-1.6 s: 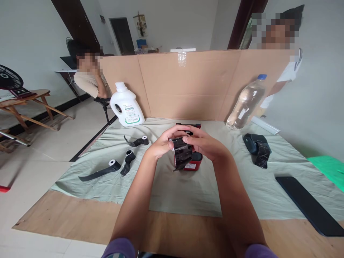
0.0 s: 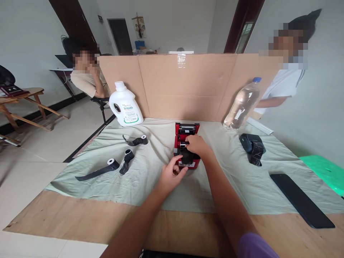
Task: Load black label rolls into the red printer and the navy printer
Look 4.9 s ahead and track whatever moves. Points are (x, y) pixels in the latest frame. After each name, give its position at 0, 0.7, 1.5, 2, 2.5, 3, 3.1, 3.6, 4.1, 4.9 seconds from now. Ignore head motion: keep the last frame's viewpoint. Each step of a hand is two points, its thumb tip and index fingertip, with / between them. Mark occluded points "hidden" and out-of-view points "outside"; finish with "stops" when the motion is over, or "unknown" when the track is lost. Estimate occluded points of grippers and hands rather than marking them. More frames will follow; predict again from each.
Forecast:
red printer with black lid: (187, 149) (190, 150) (191, 148) (193, 149) (194, 150) (193, 149) (193, 149) (192, 151) (192, 155) (190, 153)
black label roll: (143, 140) (143, 140) (143, 140) (151, 151) (151, 156) (151, 162) stops
left hand: (187, 167)/(183, 158) (180, 163)/(186, 159) (159, 146)/(160, 143) (151, 150)/(153, 146) (167, 152)/(169, 148) (171, 149)/(177, 146) (172, 149)/(177, 147) (171, 149)/(177, 148) (173, 150)/(179, 142) (171, 151)/(178, 147)
right hand: (187, 145)/(186, 144) (195, 123)/(194, 122) (197, 146)/(198, 135) (197, 146)/(196, 135) (197, 146)/(196, 135) (197, 147)/(196, 138) (197, 147)/(197, 138) (198, 146)/(198, 136) (200, 141)/(197, 135) (196, 148)/(192, 145)

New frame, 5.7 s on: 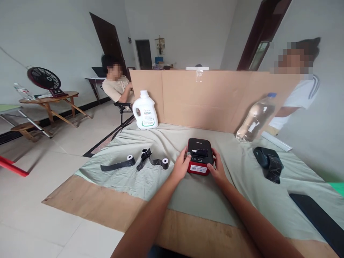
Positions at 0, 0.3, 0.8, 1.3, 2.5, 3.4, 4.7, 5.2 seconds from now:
red printer with black lid: (199, 156) (197, 154) (152, 130) (148, 132) stops
navy printer: (268, 160) (268, 160) (268, 160) (268, 160) (235, 152) (198, 155) stops
left hand: (189, 155)/(188, 146) (188, 154)/(187, 142) (145, 129)/(147, 123) (142, 129)/(141, 125) (224, 210)/(228, 194) (222, 209)/(226, 198) (191, 152)/(190, 149) (190, 150)/(192, 148)
right hand: (207, 163)/(211, 149) (195, 162)/(203, 151) (151, 135)/(156, 126) (149, 135)/(152, 128) (228, 154)/(244, 146) (205, 144)/(203, 142) (207, 145)/(206, 142) (207, 145)/(206, 143)

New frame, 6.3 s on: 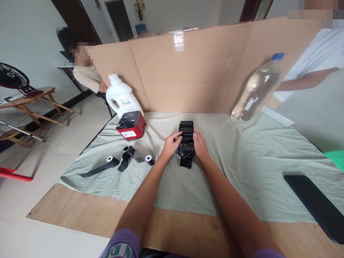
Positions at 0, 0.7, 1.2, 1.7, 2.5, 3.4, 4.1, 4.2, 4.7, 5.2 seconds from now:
black label roll: (149, 160) (149, 160) (149, 160) (149, 160) (149, 160) (149, 160) (178, 139) (184, 138) (185, 139) (185, 141)
black label roll: (187, 143) (186, 140) (125, 139) (120, 150) (113, 165) stops
left hand: (181, 136)/(183, 132) (187, 139)/(188, 135) (125, 130)/(126, 135) unknown
right hand: (195, 133)/(191, 129) (199, 132)/(197, 128) (206, 131)/(201, 129) (206, 131)/(201, 130) (204, 131)/(201, 131) (201, 132)/(200, 131) (182, 137)/(179, 133) (188, 135)/(184, 131) (189, 134)/(185, 132) (187, 135)/(187, 133)

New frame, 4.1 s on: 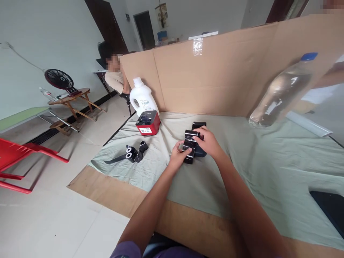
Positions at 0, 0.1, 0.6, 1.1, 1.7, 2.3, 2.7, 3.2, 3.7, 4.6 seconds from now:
navy printer: (199, 143) (199, 143) (199, 143) (199, 143) (199, 143) (197, 144) (197, 145) (197, 144) (206, 148) (279, 148)
black label roll: (191, 138) (197, 137) (197, 138) (196, 140) (195, 142) (195, 146) hidden hidden hidden hidden
left hand: (193, 147)/(186, 142) (198, 152)/(190, 144) (200, 155)/(194, 144) (201, 155)/(195, 143) (200, 156)/(198, 147) (199, 158)/(201, 157) (199, 158)/(201, 157) (194, 151)/(194, 146) (198, 141)/(202, 142) (276, 142)/(270, 138)
right hand: (195, 137)/(192, 133) (200, 135)/(197, 131) (201, 134)/(198, 133) (200, 136)/(199, 134) (200, 137)/(199, 134) (202, 134)/(207, 135) (200, 139)/(200, 132) (200, 137)/(204, 129) (217, 141)/(210, 147) (302, 139)/(284, 141)

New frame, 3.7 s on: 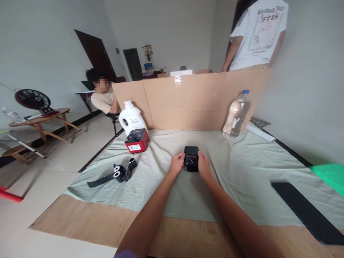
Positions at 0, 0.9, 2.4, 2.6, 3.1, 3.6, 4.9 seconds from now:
red printer with black lid: (137, 141) (137, 141) (164, 146) (180, 156) (183, 158) stops
navy printer: (191, 158) (244, 152) stops
left hand: (184, 153)/(187, 154) (241, 147)/(237, 145) (153, 146)/(156, 143) (168, 154)/(170, 149) (171, 160)/(171, 152) stops
right hand: (199, 151)/(195, 156) (255, 143)/(247, 146) (163, 153)/(171, 138) (181, 164)/(190, 150) (184, 169)/(195, 154) stops

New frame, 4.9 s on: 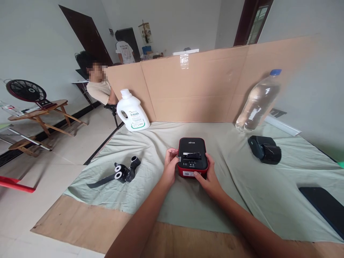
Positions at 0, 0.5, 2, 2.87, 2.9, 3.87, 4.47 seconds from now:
red printer with black lid: (192, 158) (192, 159) (191, 162) (186, 155) stops
black label roll: hidden hidden (193, 154) (146, 155) (144, 158) hidden (148, 160)
left hand: (179, 159)/(176, 153) (178, 158)/(178, 155) (186, 170)/(189, 167) (185, 167)/(179, 155) (185, 167)/(180, 155) (191, 170)/(182, 155) (190, 169)/(183, 155)
right hand: (195, 171)/(205, 154) (196, 170)/(206, 152) (195, 156)/(189, 155) (148, 159)/(145, 154) (147, 161)/(144, 156) unknown

